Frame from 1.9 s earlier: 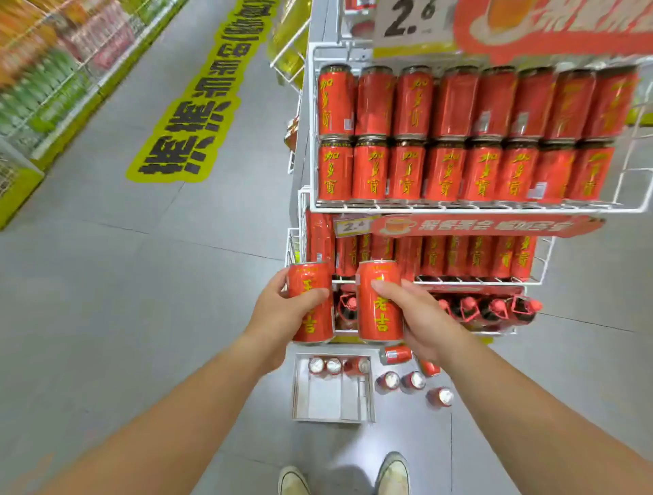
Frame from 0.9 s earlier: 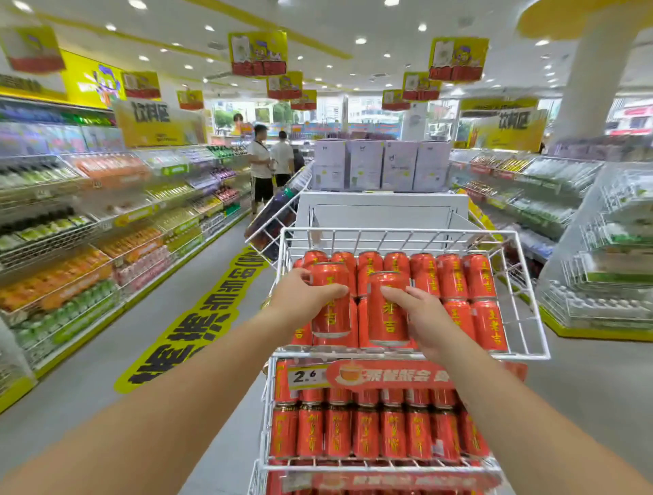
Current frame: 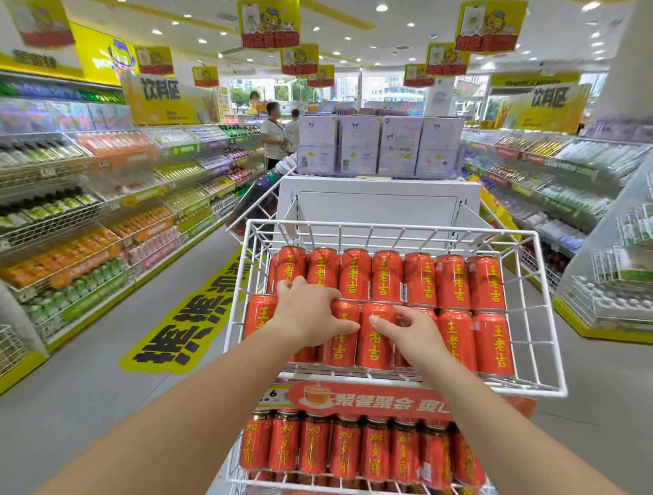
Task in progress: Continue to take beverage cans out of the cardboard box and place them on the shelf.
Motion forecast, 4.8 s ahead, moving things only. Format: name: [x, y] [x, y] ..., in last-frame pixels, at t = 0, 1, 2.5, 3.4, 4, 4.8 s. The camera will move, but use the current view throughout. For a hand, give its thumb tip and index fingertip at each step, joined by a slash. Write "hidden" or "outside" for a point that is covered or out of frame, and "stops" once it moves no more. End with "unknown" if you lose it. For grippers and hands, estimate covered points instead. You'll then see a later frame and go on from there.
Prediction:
left hand: [362, 321]/[340, 295] [342, 355]/[323, 293] outside outside outside outside
right hand: [370, 315]/[380, 309] [359, 343]/[389, 298] outside outside outside outside

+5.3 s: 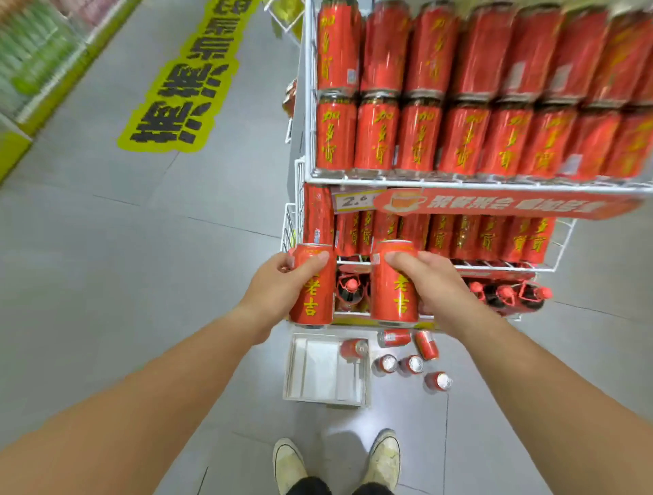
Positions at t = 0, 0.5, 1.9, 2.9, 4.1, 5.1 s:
red herbal tea can: [312, 285] outside outside outside stops
red herbal tea can: [394, 283] outside outside outside stops
left hand: [328, 256]/[309, 270] outside outside outside [478, 238]/[470, 118] [355, 376]/[347, 342]
right hand: [383, 257]/[384, 269] outside/[638, 52] outside outside [553, 205]/[590, 144] [389, 380]/[398, 354]

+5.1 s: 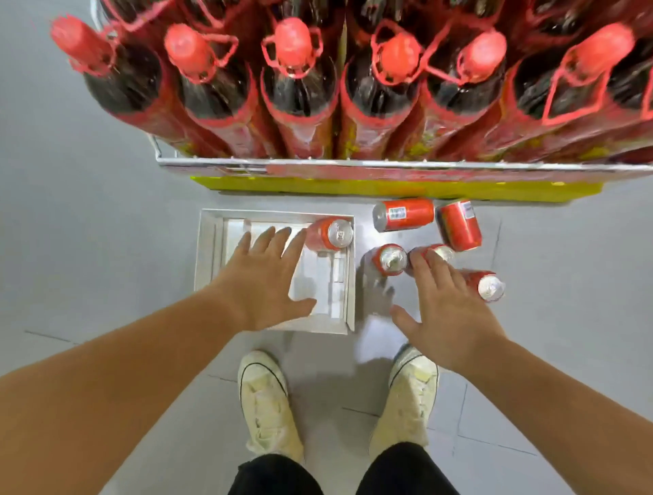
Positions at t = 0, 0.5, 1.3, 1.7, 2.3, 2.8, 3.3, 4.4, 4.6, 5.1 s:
red herbal tea can: [329, 235] [338, 230] [325, 241] [347, 222] hidden hidden hidden hidden hidden hidden
red herbal tea can: [388, 259] [386, 259] [396, 263] [441, 236] hidden hidden hidden hidden hidden hidden
left hand: [316, 294]/[303, 224] [337, 266]/[324, 220] [332, 258]/[310, 249] [357, 237]/[307, 233] unknown
right hand: [391, 302]/[415, 248] [373, 275]/[392, 246] [390, 253]/[394, 239] [432, 225]/[412, 205] unknown

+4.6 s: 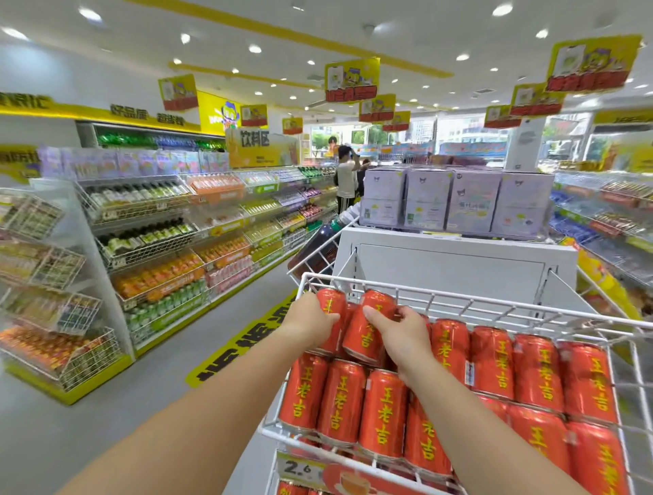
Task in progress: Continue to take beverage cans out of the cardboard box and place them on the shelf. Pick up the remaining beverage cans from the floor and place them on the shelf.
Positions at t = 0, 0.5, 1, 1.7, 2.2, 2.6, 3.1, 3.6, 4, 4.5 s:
left hand: [337, 312]/[320, 313] [339, 314]/[313, 300] [328, 324]/[306, 293] [313, 486]/[299, 422] outside outside outside outside outside outside
right hand: [362, 308]/[375, 313] [351, 311]/[375, 307] [347, 321]/[374, 309] [339, 471]/[386, 402] outside outside outside outside outside outside

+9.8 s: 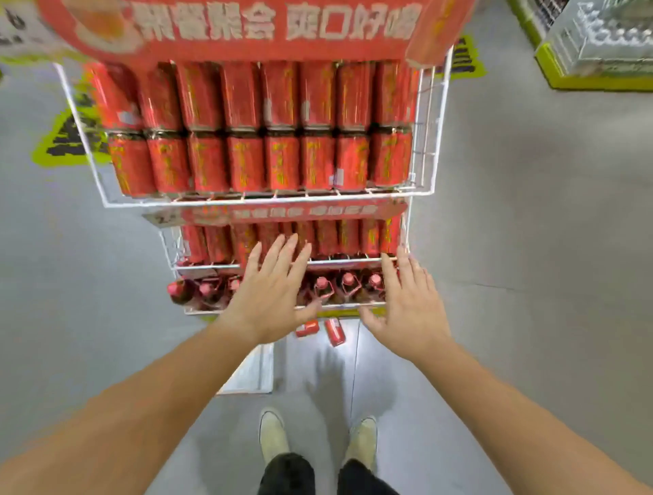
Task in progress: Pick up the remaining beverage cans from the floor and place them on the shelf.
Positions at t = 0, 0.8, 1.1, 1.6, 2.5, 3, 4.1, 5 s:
red herbal tea can: [307, 328] [307, 328] [307, 328] [308, 333] [318, 340] [320, 307] outside outside
red herbal tea can: [335, 331] [335, 331] [335, 331] [332, 331] [343, 339] [365, 309] outside outside
left hand: [320, 302]/[303, 251] [308, 351]/[305, 324] [308, 344]/[306, 320] [311, 344]/[305, 333] [321, 350]/[317, 339] [323, 327]/[322, 308] outside outside
right hand: [359, 305]/[387, 259] [333, 358]/[348, 336] [325, 351]/[341, 333] [332, 343]/[336, 334] [348, 322]/[341, 327] [373, 279]/[357, 288] outside outside

